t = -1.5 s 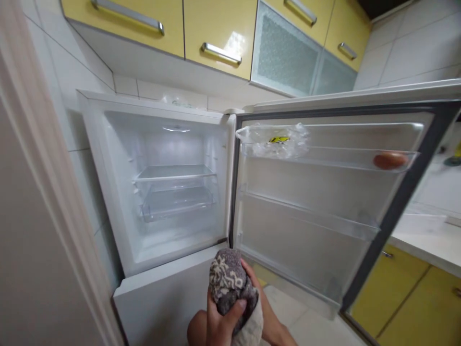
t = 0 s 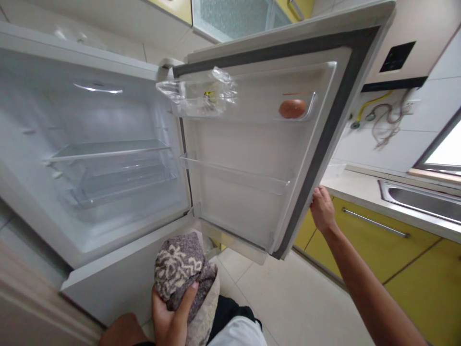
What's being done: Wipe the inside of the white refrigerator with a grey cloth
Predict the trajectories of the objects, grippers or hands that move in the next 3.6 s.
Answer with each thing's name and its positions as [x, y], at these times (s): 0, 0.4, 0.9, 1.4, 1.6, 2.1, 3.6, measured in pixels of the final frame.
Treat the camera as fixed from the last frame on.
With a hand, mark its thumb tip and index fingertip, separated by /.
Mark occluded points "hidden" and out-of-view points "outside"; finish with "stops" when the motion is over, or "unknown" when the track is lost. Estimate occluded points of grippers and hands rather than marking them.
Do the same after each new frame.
grey and cream patterned cloth: [186, 279] [169, 295] outside outside outside [75, 345] [102, 269]
white refrigerator door: [252, 159] [267, 170] [221, 173] [91, 126] [73, 116] [127, 141] [84, 134]
left hand: [192, 279]/[172, 272] [178, 298]/[152, 289] outside unknown
right hand: [314, 189]/[307, 188] [299, 239]/[294, 233] [213, 323]/[225, 267] outside/[37, 296] outside [50, 246]/[30, 232] [139, 249]/[130, 234]

